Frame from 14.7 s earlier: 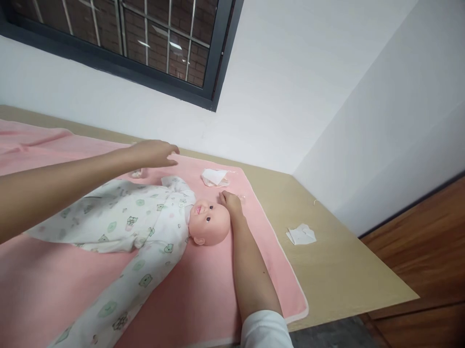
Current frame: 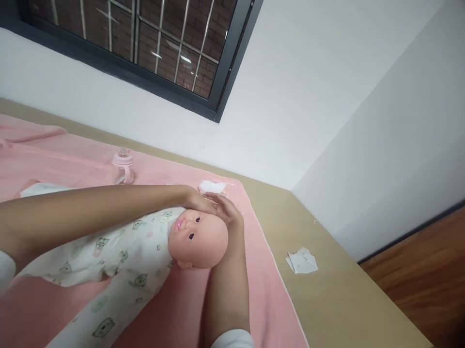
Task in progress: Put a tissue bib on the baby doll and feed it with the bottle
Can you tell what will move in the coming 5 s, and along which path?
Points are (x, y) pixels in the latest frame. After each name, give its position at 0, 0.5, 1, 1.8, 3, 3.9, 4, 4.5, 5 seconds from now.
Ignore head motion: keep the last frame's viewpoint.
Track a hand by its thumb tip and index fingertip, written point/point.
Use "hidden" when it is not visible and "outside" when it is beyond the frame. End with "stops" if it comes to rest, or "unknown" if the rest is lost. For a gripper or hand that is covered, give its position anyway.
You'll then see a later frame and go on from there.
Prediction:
white tissue: (212, 187) (212, 187) (210, 197) (206, 221) (196, 215) (193, 224) (193, 239) stops

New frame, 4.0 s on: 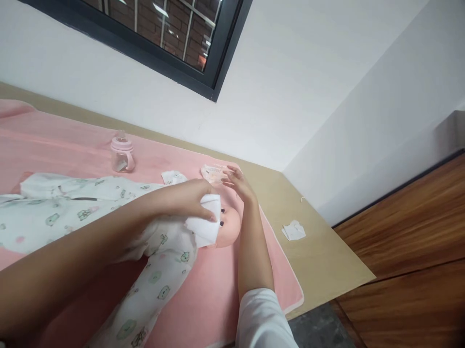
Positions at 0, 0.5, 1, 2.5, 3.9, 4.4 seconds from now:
white tissue: (206, 219) (202, 220) (202, 218) hidden (210, 210) (209, 207)
left hand: (215, 216)/(206, 210) (206, 216)/(194, 207) (204, 213)/(195, 207) unknown
right hand: (227, 172)/(227, 166) (223, 186)/(223, 182) stops

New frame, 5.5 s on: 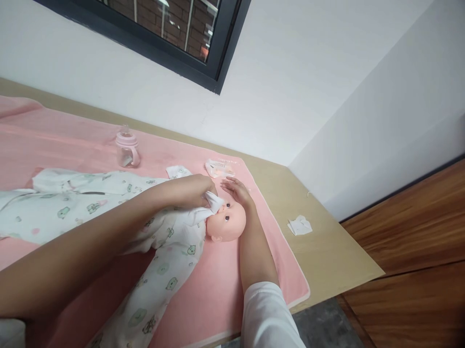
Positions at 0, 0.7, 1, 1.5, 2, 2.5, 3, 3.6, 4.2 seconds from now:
white tissue: (211, 206) (211, 201) (212, 199) (214, 197) (215, 196) (216, 203) (217, 204) (216, 199) (214, 194)
left hand: (205, 203)/(206, 204) (204, 197)/(204, 197) (206, 196)/(204, 196) (207, 195)/(207, 198) (208, 192)/(208, 196) (211, 199)/(216, 204) (209, 201)/(211, 205) (212, 200)/(212, 200) (207, 191)/(209, 195)

